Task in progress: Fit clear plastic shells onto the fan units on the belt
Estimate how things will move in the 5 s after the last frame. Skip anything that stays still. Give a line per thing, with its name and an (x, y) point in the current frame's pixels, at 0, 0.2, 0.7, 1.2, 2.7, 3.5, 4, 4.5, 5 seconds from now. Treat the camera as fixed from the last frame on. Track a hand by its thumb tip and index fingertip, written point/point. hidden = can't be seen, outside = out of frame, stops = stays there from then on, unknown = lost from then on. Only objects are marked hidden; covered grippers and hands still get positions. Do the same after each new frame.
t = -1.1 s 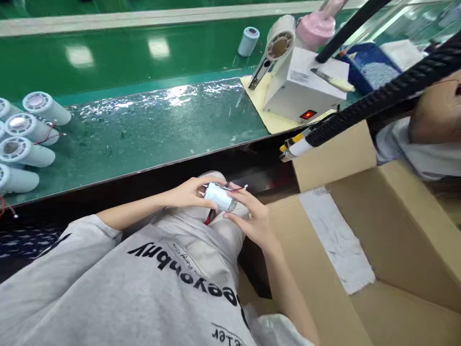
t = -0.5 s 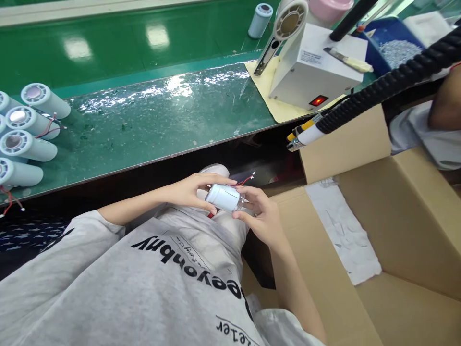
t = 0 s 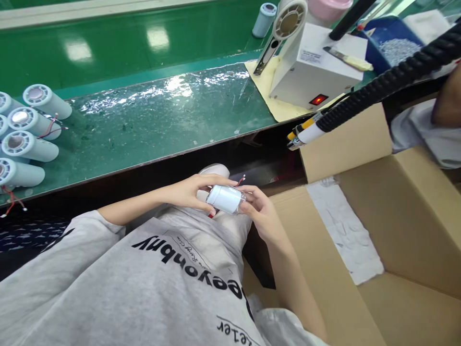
light blue fan unit: (225, 199) (225, 199) (225, 200) (228, 193) hidden (187, 35) stops
light blue fan unit: hidden hidden hidden hidden hidden (89, 124) (203, 184) (210, 186) (223, 188)
clear plastic shell: (233, 202) (232, 202) (232, 203) (236, 196) hidden (186, 38) stops
clear plastic shell: hidden hidden hidden hidden hidden hidden (228, 176) (232, 185) (241, 189)
left hand: (218, 218)/(241, 185) (217, 219)/(241, 185) (216, 218)/(239, 187) (228, 205)/(241, 177) unknown
right hand: (237, 201)/(236, 192) (241, 195)/(235, 193) (241, 180)/(223, 200) (238, 209)/(238, 186) (309, 215)/(307, 210) unknown

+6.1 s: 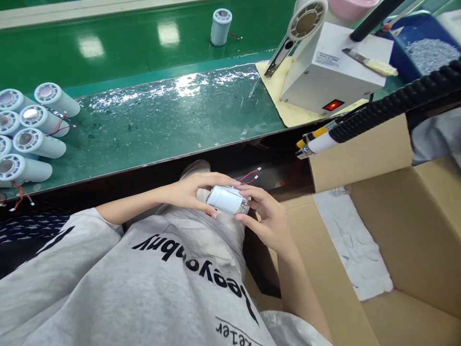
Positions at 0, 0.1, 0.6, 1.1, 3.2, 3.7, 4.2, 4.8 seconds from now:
light blue fan unit: (225, 200) (225, 200) (227, 200) (226, 202) (181, 31) (195, 38) stops
light blue fan unit: (57, 100) (57, 100) (57, 100) (57, 100) (57, 100) (47, 118) (143, 117) (217, 181)
clear plastic shell: (236, 203) (236, 203) (234, 203) (233, 205) (181, 31) (194, 40) stops
clear plastic shell: hidden hidden hidden hidden hidden hidden (273, 189) (234, 192)
left hand: (218, 221)/(243, 189) (218, 221)/(243, 190) (217, 220)/(242, 190) (215, 220)/(242, 191) (191, 67)/(180, 32) (79, 94)/(46, 93) (138, 103)/(153, 117) (226, 196)/(227, 175)
right hand: (234, 214)/(237, 195) (235, 213)/(238, 193) (244, 200)/(238, 193) (246, 187)/(229, 197) unknown

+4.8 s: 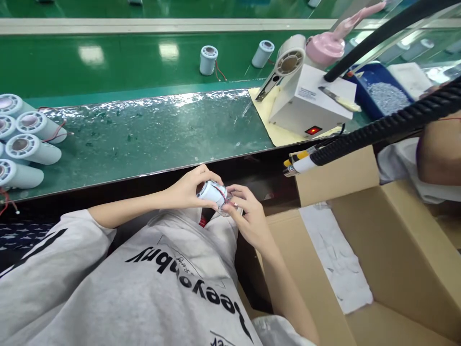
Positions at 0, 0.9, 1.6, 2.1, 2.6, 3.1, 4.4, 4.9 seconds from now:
light blue fan unit: (213, 194) (214, 205) (217, 212) (217, 213) (217, 208) (218, 213) (189, 62) (203, 66)
clear plastic shell: (229, 205) (228, 211) (224, 215) (224, 215) (224, 212) (224, 216) (189, 63) (202, 69)
left hand: (222, 209)/(222, 188) (209, 223)/(227, 192) (206, 230)/(231, 200) (204, 230)/(229, 199) (209, 225)/(227, 195) (207, 228)/(229, 194) (208, 63)/(202, 56) (112, 101)/(95, 102)
right hand: (222, 203)/(225, 213) (218, 221)/(223, 206) (228, 219)/(229, 203) (233, 202)/(222, 210) (226, 227)/(227, 198) (220, 231)/(221, 204) unknown

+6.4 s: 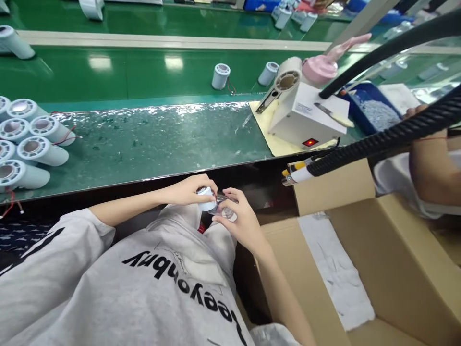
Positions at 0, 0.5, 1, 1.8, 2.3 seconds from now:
light blue fan unit: (207, 199) (209, 201) (215, 203) (217, 210) (217, 211)
left hand: (216, 202)/(217, 198) (210, 218)/(220, 198) (214, 217)/(227, 193) (209, 229)/(231, 200) (209, 227)/(230, 200)
right hand: (216, 210)/(217, 211) (224, 207)/(220, 214) (218, 219)/(220, 205) (224, 224)/(229, 203) (231, 210)/(227, 205)

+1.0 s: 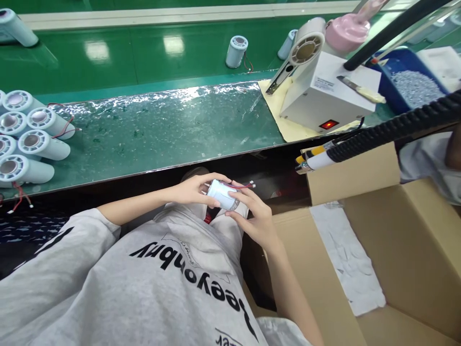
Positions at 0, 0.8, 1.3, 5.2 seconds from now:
light blue fan unit: (222, 194) (224, 201) (224, 202) (232, 51)
light blue fan unit: (44, 145) (44, 145) (44, 145) (161, 172)
clear plastic shell: (238, 205) (234, 205) (232, 205) (231, 54)
left hand: (220, 208)/(234, 183) (216, 220)/(238, 190) (215, 219)/(237, 190) (163, 150)/(175, 169)
right hand: (225, 210)/(226, 195) (231, 215)/(236, 194) (238, 201)/(234, 195) outside/(43, 208)

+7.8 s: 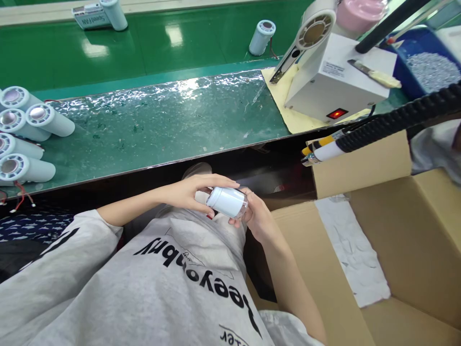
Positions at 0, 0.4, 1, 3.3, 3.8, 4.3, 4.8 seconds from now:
light blue fan unit: (227, 201) (228, 202) (228, 198) (237, 29) stops
light blue fan unit: (50, 119) (50, 119) (50, 119) (166, 159) (208, 189) (217, 192) (219, 195)
clear plastic shell: (235, 205) (235, 205) (234, 201) (236, 33) stops
clear plastic shell: hidden hidden hidden (272, 196) (230, 196) (234, 193) (235, 202)
left hand: (216, 219)/(241, 190) (216, 219)/(240, 192) (218, 216)/(238, 185) (165, 137)/(177, 151) (220, 186)/(222, 186) (215, 207)/(230, 180) (214, 213)/(234, 181)
right hand: (246, 190)/(233, 199) (244, 184)/(223, 205) (232, 215)/(233, 190) (257, 191)/(263, 176) (216, 201)/(220, 203) (237, 183)/(235, 196) (223, 213)/(230, 191)

